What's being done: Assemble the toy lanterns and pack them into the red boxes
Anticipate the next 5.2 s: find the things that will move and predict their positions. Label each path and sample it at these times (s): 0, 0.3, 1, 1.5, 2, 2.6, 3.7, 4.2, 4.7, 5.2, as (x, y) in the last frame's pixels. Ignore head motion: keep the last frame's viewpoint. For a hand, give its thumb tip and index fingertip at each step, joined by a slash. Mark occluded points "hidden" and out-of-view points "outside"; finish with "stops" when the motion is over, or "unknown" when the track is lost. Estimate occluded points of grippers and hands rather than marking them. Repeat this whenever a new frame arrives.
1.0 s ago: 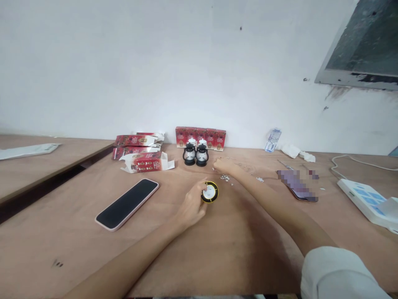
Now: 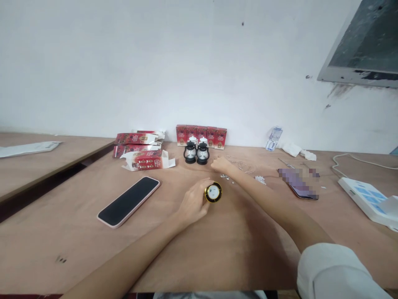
gold toy lantern: (213, 193) (214, 193) (214, 194) (215, 193) (216, 199) (216, 200) (209, 194) (208, 183) stops
left hand: (205, 199)/(213, 184) (206, 200)/(213, 183) (207, 200)/(214, 184) (209, 199)/(214, 185) (213, 201)/(217, 191) (214, 202)/(217, 193) (215, 198)/(210, 182) (210, 187)/(199, 178) stops

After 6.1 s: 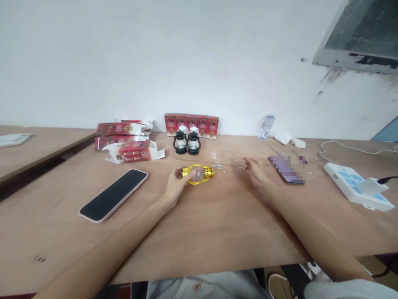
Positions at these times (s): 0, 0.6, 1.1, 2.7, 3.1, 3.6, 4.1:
thin wire lantern handle: (239, 164) (239, 164) (237, 166) hidden (232, 162) (219, 175) (219, 173)
right hand: (244, 156)/(243, 160) (241, 161)/(243, 164) (238, 162)/(241, 167) unknown

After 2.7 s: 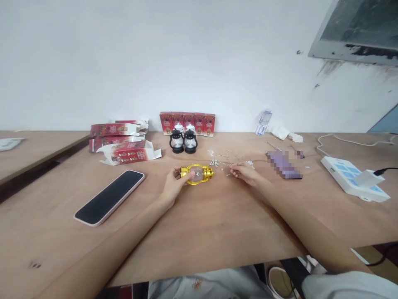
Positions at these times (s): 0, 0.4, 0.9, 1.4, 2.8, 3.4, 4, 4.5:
thin wire lantern handle: hidden (230, 160) (216, 173) (216, 171) (216, 175) (216, 177) (217, 184) (216, 184)
left hand: (195, 172)/(186, 170) (195, 172)/(186, 170) (192, 169)/(187, 169) (191, 169)/(190, 168) (189, 167)/(190, 168) (190, 167)/(192, 169) stops

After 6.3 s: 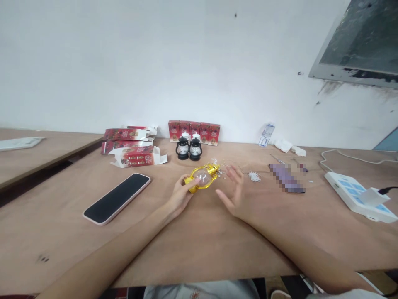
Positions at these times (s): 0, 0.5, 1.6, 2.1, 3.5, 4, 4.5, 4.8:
gold toy lantern: (201, 178) (220, 178) (230, 182) stops
red cardboard lantern box: (138, 157) (138, 157) (190, 121) (208, 123) (215, 127) (212, 134) (204, 132) (204, 136)
left hand: (200, 179)/(193, 177) (190, 176)/(188, 162) (181, 111)/(182, 119) (201, 123)/(199, 122) (211, 134)/(212, 110) (223, 152)/(213, 121) (213, 143)/(207, 129) (215, 145)/(210, 131)
right hand: (218, 192)/(227, 173) (220, 181)/(227, 169) (202, 144)/(206, 115) (216, 126)/(216, 121) (223, 130)/(222, 115) (222, 121)/(220, 132) (223, 123)/(210, 116) (217, 132)/(211, 124)

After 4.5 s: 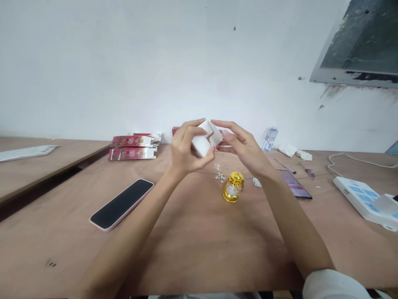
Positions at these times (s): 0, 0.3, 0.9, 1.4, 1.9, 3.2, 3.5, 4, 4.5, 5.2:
gold toy lantern: (233, 188) (233, 188) (233, 188) (233, 188) (233, 188) (233, 188) (233, 188) (233, 188) (223, 177) (222, 145)
red cardboard lantern box: (205, 139) (205, 143) (208, 145) (213, 147) (213, 145) (212, 151) (205, 159) (202, 146) (200, 162) (215, 175)
left hand: (215, 149)/(209, 136) (217, 151)/(212, 137) (217, 153)/(215, 138) (225, 159)/(225, 135) (224, 159)/(222, 132) (195, 129)/(195, 130) (219, 153)/(219, 131) (209, 146)/(198, 126) (212, 168)/(207, 146) (227, 165)/(210, 146)
right hand: (223, 131)/(211, 124) (217, 139)/(212, 131) (216, 140)/(220, 134) (215, 150)/(218, 132) (221, 144)/(215, 129) (225, 138)/(229, 141) (222, 144)/(219, 140) (236, 186)/(227, 168) (236, 161)/(224, 152) (219, 134)/(221, 123)

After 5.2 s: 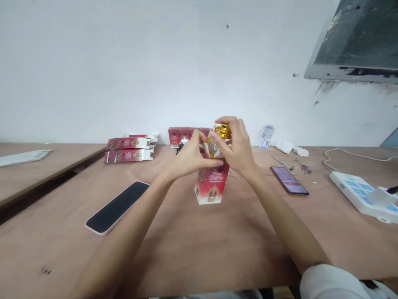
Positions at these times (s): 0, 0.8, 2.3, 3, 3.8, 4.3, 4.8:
gold toy lantern: (216, 145) (215, 150) (210, 145) (212, 138) stops
red cardboard lantern box: (211, 174) (205, 166) (200, 170) (205, 159) (207, 160) (203, 163) (203, 165)
left hand: (223, 165)/(206, 146) (217, 162)/(206, 142) (215, 157)/(204, 140) (216, 154)/(204, 135) (216, 158)/(204, 149) (214, 160)/(205, 147) (211, 158)/(205, 145)
right hand: (214, 133)/(215, 122) (214, 149)/(212, 138) (213, 146)/(211, 133) (239, 132)/(229, 128) (239, 131)/(226, 127) (218, 149)/(219, 127) (209, 150)/(211, 127)

